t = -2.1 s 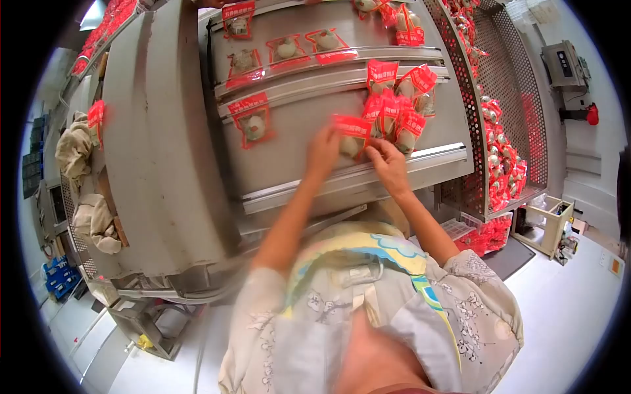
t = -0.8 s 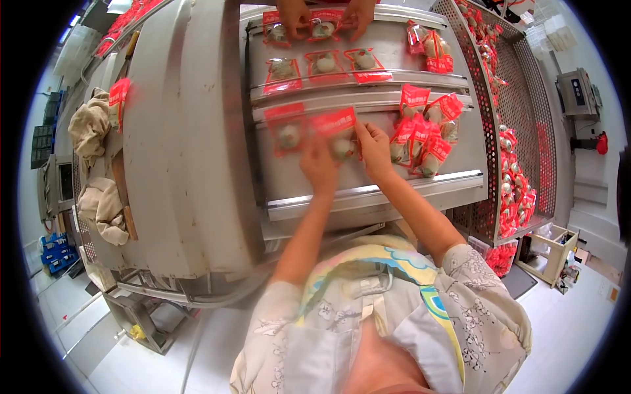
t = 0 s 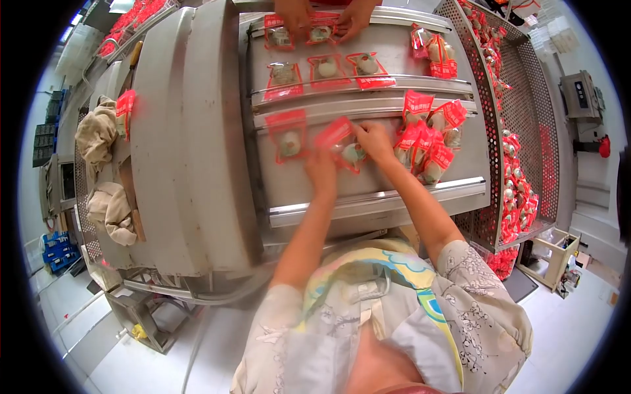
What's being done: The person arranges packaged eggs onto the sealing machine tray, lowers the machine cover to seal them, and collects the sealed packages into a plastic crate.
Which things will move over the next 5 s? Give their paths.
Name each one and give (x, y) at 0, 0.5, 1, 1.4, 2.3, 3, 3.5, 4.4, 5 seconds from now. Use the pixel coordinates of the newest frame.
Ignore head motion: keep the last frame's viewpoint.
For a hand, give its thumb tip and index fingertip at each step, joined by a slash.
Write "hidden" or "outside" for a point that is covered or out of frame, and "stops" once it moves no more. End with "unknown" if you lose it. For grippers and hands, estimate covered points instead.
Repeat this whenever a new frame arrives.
egg in red and clear pouch: (344, 146) (339, 127) (332, 119) (332, 126) stops
egg in red and clear pouch: (406, 148) (406, 148) (406, 148) (406, 148) (390, 198) (368, 205) (303, 190) (306, 192) (301, 196)
left hand: (322, 145)/(329, 150) (355, 151)/(345, 126) (342, 148)/(347, 129) (369, 156)/(368, 133) (371, 186)/(371, 188) (361, 206)/(359, 209) (284, 201)/(280, 195) (285, 199)/(280, 188) (303, 222)/(302, 217)
right hand: (353, 125)/(357, 135) (360, 120)/(363, 119) (342, 103)/(346, 100) (379, 103)/(382, 95) (391, 188)/(389, 200) (374, 203)/(374, 207) (311, 193)/(321, 194) (319, 200)/(329, 196) (317, 196)/(324, 192)

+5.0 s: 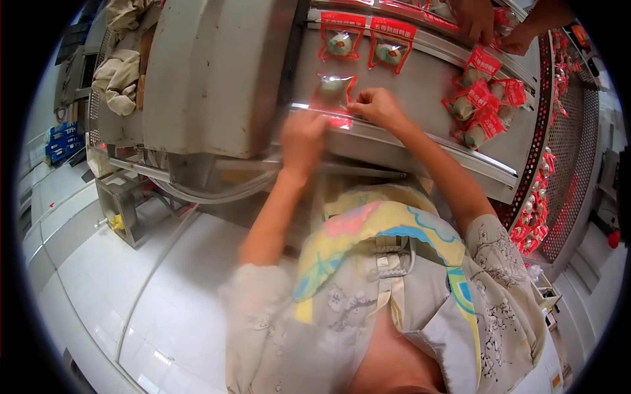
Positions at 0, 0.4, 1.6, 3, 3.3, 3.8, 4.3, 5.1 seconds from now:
egg in red and clear pouch: (467, 102) (467, 102) (431, 133) (382, 94) (381, 96) (377, 104) (378, 105) (369, 100)
egg in red and clear pouch: (482, 130) (482, 130) (482, 130) (482, 130) (482, 130) (482, 130) (482, 130) (432, 130)
left hand: (324, 126)/(325, 120) (338, 130)/(343, 120) (435, 123)/(434, 128) (369, 108)/(366, 84) (365, 112)/(364, 87) (355, 101)/(353, 87) (376, 137)/(388, 136) (430, 118)/(435, 123)
right hand: (348, 107)/(357, 108) (347, 110)/(352, 110) (451, 137)/(444, 153) (399, 117)/(406, 115) (401, 120)/(404, 118) (393, 123)/(400, 122) (491, 124)/(511, 120) (455, 152)/(458, 143)

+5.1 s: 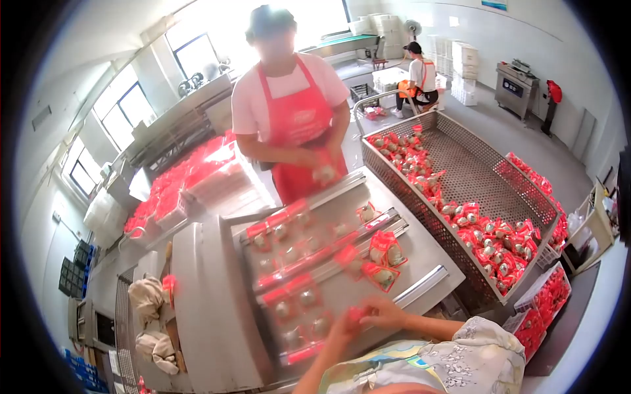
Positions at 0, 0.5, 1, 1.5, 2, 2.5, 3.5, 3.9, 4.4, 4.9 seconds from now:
egg in red and clear pouch: (357, 315) (360, 317) (356, 310) (351, 306) (353, 306) (355, 304) (364, 301) (358, 305) (353, 311) (353, 313)
left hand: (355, 309)/(361, 308) (349, 307)/(355, 305) (345, 306)/(345, 305) (345, 323)/(332, 310) (345, 322)/(332, 306) (344, 320)/(331, 303) (350, 319)/(342, 302) (347, 317)/(338, 300) (340, 320)/(332, 304) (355, 327)/(355, 321)
right hand: (362, 317)/(363, 311) (357, 310)/(369, 320) (355, 304)/(361, 308) (364, 314)/(370, 308) (367, 312)/(374, 306) (368, 311)/(374, 306) (378, 307)/(382, 301) (371, 309)/(378, 308) (367, 305)/(370, 303) (348, 328)/(335, 326)

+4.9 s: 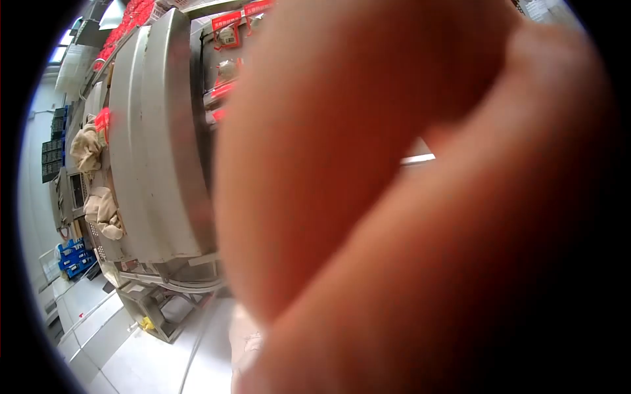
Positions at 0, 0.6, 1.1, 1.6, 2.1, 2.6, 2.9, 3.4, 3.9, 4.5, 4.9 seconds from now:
egg in red and clear pouch: (353, 89) (353, 89) (353, 89) (354, 87) (322, 103) (328, 116) (329, 112) (321, 96) (311, 94) (314, 101) (314, 101)
egg in red and clear pouch: (400, 83) (400, 83) (400, 83) (400, 83) (400, 83) (400, 83) (400, 83) (400, 83) (400, 83) (391, 89) (361, 90)
left hand: (329, 189)/(333, 181) (337, 192)/(344, 185) (344, 196)/(345, 185) (345, 88)/(342, 89) (301, 98)/(306, 98) (306, 112)/(313, 116) (304, 109)/(312, 110) (334, 129)/(333, 106) (328, 119)/(327, 100) (389, 78)/(384, 75) (354, 78)/(352, 85)
right hand: (339, 377)/(306, 378) (356, 170)/(358, 167) (354, 159)/(356, 151) (385, 110)/(388, 83) (331, 87)/(331, 91) (337, 102)/(346, 103) (335, 97)/(343, 102) (340, 95)/(344, 91) (321, 79)/(327, 70) (399, 120)/(425, 79) (400, 92)/(404, 73)

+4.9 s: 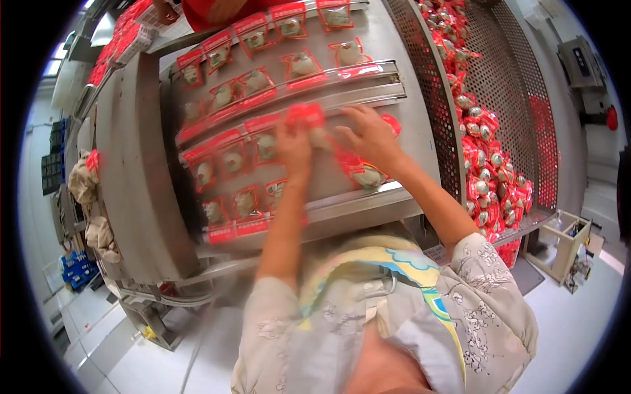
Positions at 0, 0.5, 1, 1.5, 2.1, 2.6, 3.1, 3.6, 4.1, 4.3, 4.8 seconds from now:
egg in red and clear pouch: (311, 125) (295, 128) (314, 126) (323, 138) (322, 128) (305, 122) (310, 129) stops
egg in red and clear pouch: (390, 126) (390, 126) (390, 126) (390, 126) (390, 126) (390, 126) (390, 126) (381, 139) (373, 132) (365, 128) (367, 126)
left hand: (299, 117)/(299, 122) (289, 133)/(296, 130) (300, 130)/(306, 131) (297, 134)/(304, 138) (299, 126)/(302, 126) (314, 145)/(318, 129) (287, 110)/(284, 106) (377, 130)/(369, 115) (358, 121)/(359, 125) (346, 122)/(350, 130) (340, 122)/(343, 126)
right hand: (338, 130)/(345, 108) (307, 150)/(308, 131) (325, 120)/(318, 122) (325, 126)/(331, 133) (331, 114)/(333, 126) (316, 104)/(324, 99) (330, 100)/(338, 97) (387, 139)/(389, 138) (384, 125)/(381, 128) (380, 118)/(381, 125) (377, 112)/(379, 118)

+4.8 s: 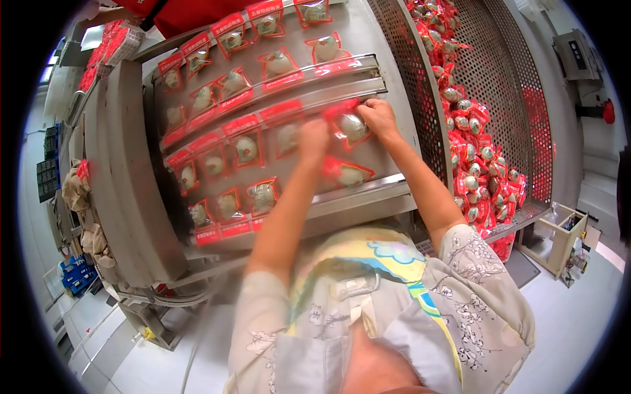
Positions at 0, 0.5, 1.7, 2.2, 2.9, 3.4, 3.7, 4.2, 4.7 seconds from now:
egg in red and clear pouch: (348, 123) (346, 132) (344, 124) (346, 128) (333, 114) stops
egg in red and clear pouch: (347, 173) (347, 173) (347, 173) (347, 173) (350, 174) (329, 182) (328, 188) (310, 171) (316, 173)
left hand: (320, 119)/(324, 123) (321, 123)/(330, 134) (322, 117)/(330, 122) (319, 122)/(328, 129) (345, 173)/(334, 162) (319, 176)/(322, 177) (318, 191)/(322, 187) (292, 196)/(282, 183) (292, 201)/(283, 179)
right hand: (357, 108)/(359, 114) (350, 114)/(359, 123) (352, 102)/(354, 111) (352, 106)/(354, 114) (327, 89)/(335, 87) (341, 174)/(340, 197) (334, 189)/(333, 204) (319, 182)/(327, 177) (326, 193)/(332, 186)

